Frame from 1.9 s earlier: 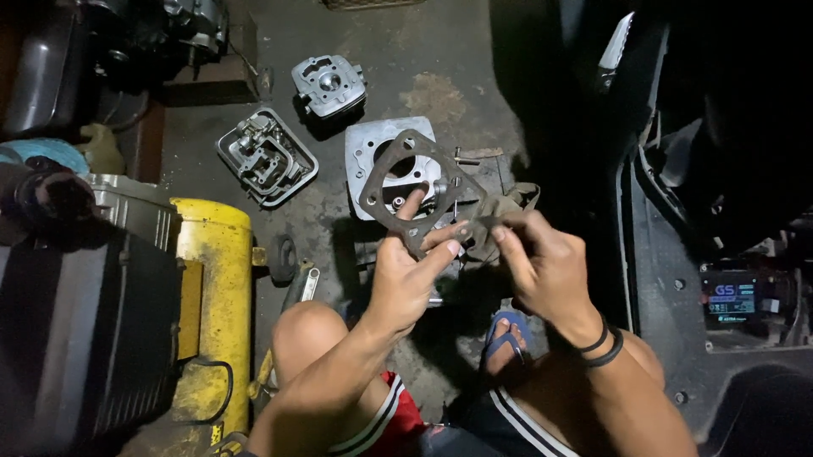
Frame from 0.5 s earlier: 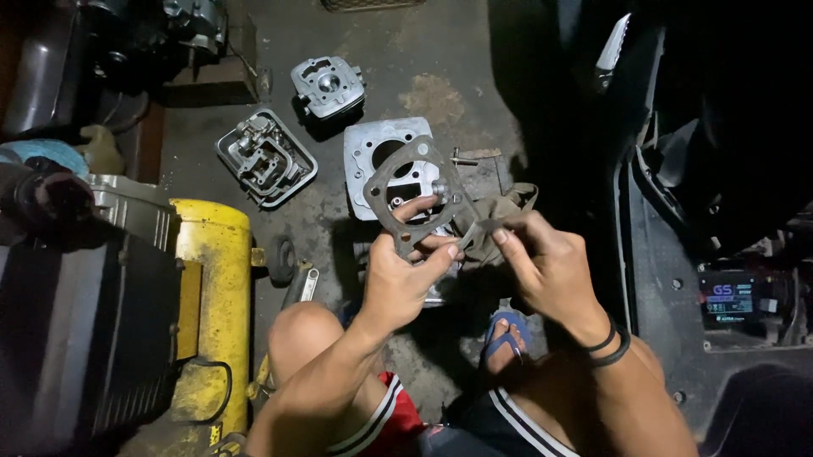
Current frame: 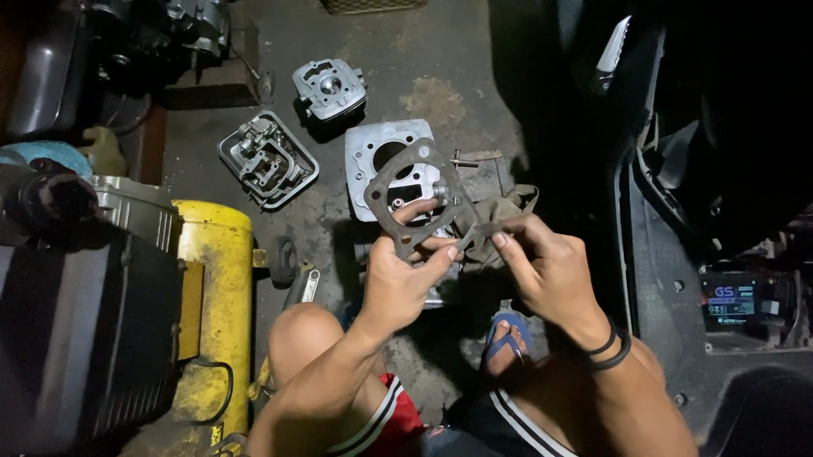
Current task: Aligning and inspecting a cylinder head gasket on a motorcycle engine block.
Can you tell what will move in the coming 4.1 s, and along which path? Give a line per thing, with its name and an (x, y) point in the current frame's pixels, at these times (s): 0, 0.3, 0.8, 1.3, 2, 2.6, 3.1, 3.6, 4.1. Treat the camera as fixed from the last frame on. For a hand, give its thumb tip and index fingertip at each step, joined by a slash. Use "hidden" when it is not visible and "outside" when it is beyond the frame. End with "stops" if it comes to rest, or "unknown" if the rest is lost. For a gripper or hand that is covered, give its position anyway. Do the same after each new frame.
grey cylinder head gasket: (420, 201) (420, 200) (420, 200) (416, 199) (407, 198) stops
small dark scraping strip: (489, 228) (493, 226) (491, 231) (483, 236) (476, 241) (473, 248) (475, 243) stops
left hand: (450, 252)/(430, 203) (451, 254)/(430, 205) (451, 253)/(431, 205) (448, 251)/(428, 206) (440, 245)/(426, 211) (442, 246)/(419, 213) (443, 242)/(418, 211) stops
right hand: (499, 234)/(497, 231) (497, 236)/(497, 231) (493, 243)/(494, 238) (488, 248)/(487, 241) (485, 248)/(483, 245) (478, 256)/(479, 253) (479, 255)/(480, 248) (473, 254)/(484, 256) (473, 250)/(480, 247)

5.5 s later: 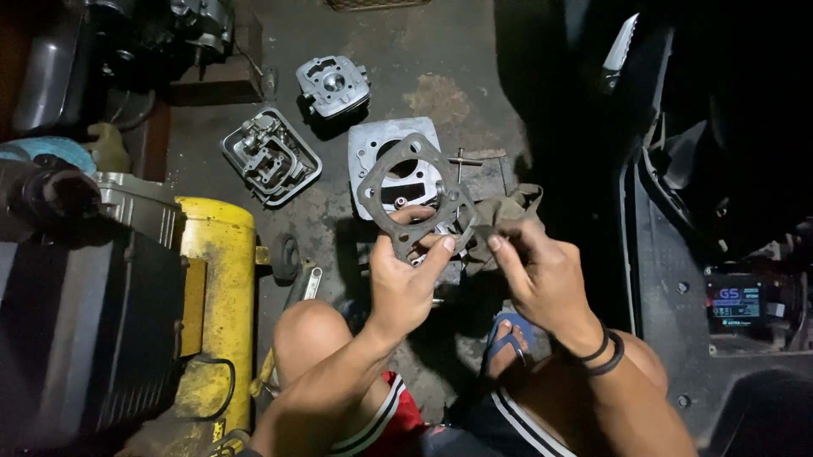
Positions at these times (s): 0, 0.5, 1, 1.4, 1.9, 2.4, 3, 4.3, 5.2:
grey cylinder head gasket: (414, 196) (410, 195) (406, 193) (405, 195) (400, 199) (395, 200) (396, 197) (427, 210) (429, 210)
small dark scraping strip: (485, 232) (476, 238) (463, 249) (463, 247) (461, 246) (459, 246) (489, 232) (494, 236) (496, 229)
left hand: (451, 245)/(429, 218) (447, 239)/(427, 214) (443, 235)/(423, 211) (444, 234)/(425, 211) (442, 233)/(422, 210) (441, 233)/(420, 212) (436, 224)/(432, 210) (471, 260)/(469, 234) (470, 258)/(469, 229)
right hand: (488, 245)/(488, 241) (478, 252)/(480, 246) (467, 261)/(468, 253) (467, 260)/(466, 251) (465, 256)/(464, 249) (461, 259)/(462, 248) (492, 243)/(485, 243) (504, 238)/(502, 243) (501, 238)/(508, 248)

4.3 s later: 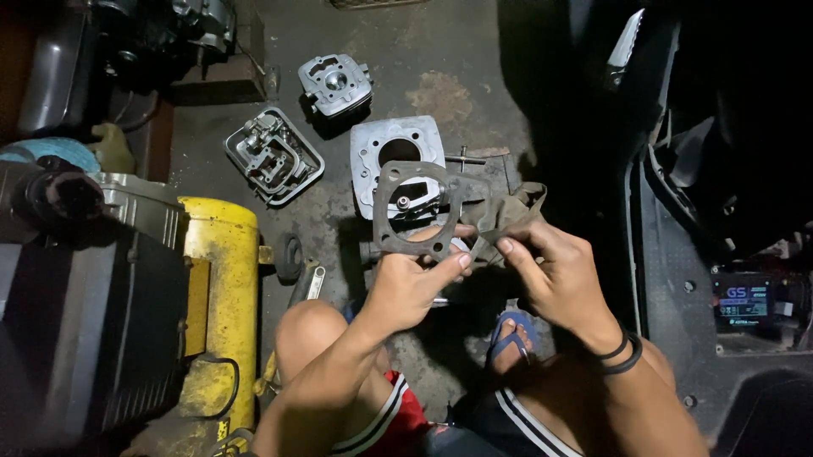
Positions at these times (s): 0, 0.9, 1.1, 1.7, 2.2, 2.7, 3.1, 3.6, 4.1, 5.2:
small dark scraping strip: (495, 236) (497, 230) (497, 228) (490, 234) (488, 235) (491, 235) (483, 246) (482, 237) stops
left hand: (472, 261)/(470, 235) (471, 260)/(470, 230) (470, 259)/(469, 230) (467, 255)/(466, 228) (474, 263)/(466, 226) (473, 264)/(464, 224) (472, 259)/(463, 220) (467, 257)/(458, 220) (464, 253)/(455, 216) (460, 251)/(448, 215)
right hand: (505, 239)/(504, 244) (503, 239)/(510, 249) (504, 235)/(504, 245) (497, 242)/(496, 248) (496, 242)/(496, 249) (499, 241)/(498, 248) (493, 245)/(496, 251) (489, 241)/(492, 247) (491, 240)/(490, 244) (486, 241)/(485, 243)

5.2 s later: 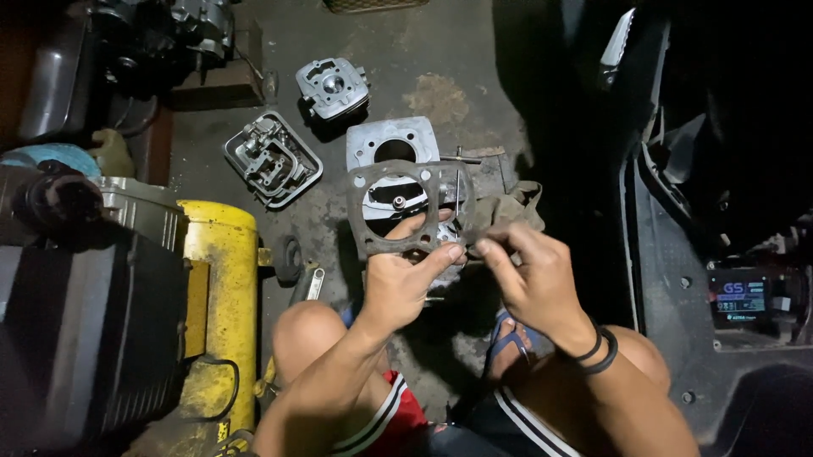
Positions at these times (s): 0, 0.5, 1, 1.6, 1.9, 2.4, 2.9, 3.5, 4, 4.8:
small dark scraping strip: (474, 237) (478, 232) (471, 246) (486, 226) (487, 228) (537, 197) (511, 220) (482, 237) (483, 236) (478, 254)
left hand: (455, 251)/(443, 215) (457, 252)/(444, 217) (459, 253)/(447, 216) (466, 259)/(456, 220) (464, 259)/(454, 219) (464, 265)/(452, 224) (437, 235)/(451, 219) (426, 230)/(450, 213) stops
right hand: (481, 242)/(481, 243) (479, 245)/(481, 245) (481, 249)/(481, 252) (490, 238)/(494, 246) (489, 240)/(496, 246) (544, 203)/(543, 206) (520, 224)/(517, 222) (492, 245)/(485, 232) (492, 243)/(486, 232) (487, 256)/(483, 246)

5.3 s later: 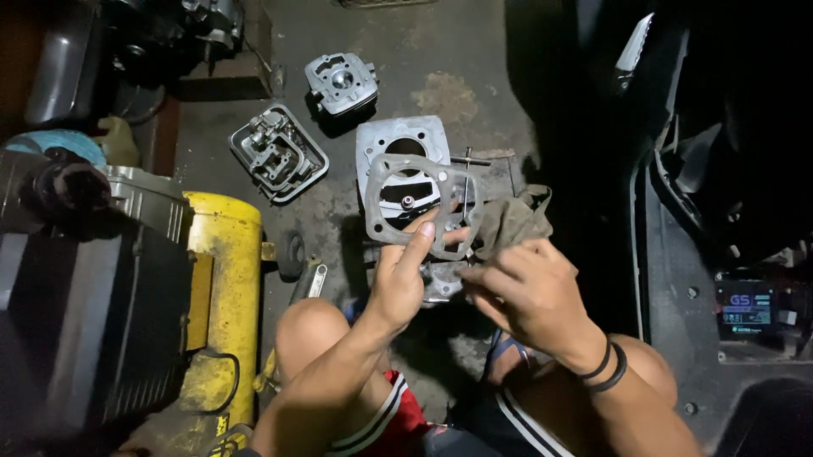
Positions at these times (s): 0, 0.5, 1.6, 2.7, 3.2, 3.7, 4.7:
small dark scraping strip: (465, 275) (480, 239) (510, 227) (492, 234) (483, 234) stops
left hand: (429, 227)/(452, 204) (443, 233)/(465, 205) (450, 241)/(447, 227) stops
right hand: (474, 275)/(470, 267) (489, 250)/(487, 240) (513, 229)/(513, 226) (495, 237)/(495, 236) (488, 239)/(488, 238) stops

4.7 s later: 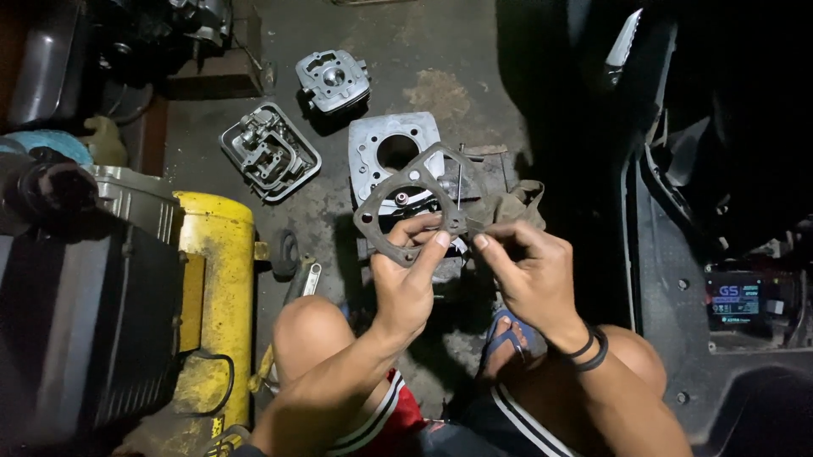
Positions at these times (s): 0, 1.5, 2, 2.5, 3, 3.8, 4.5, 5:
small dark scraping strip: (475, 232) (479, 228) (470, 235) (474, 231) (474, 232) (475, 230) (459, 242) (469, 238)

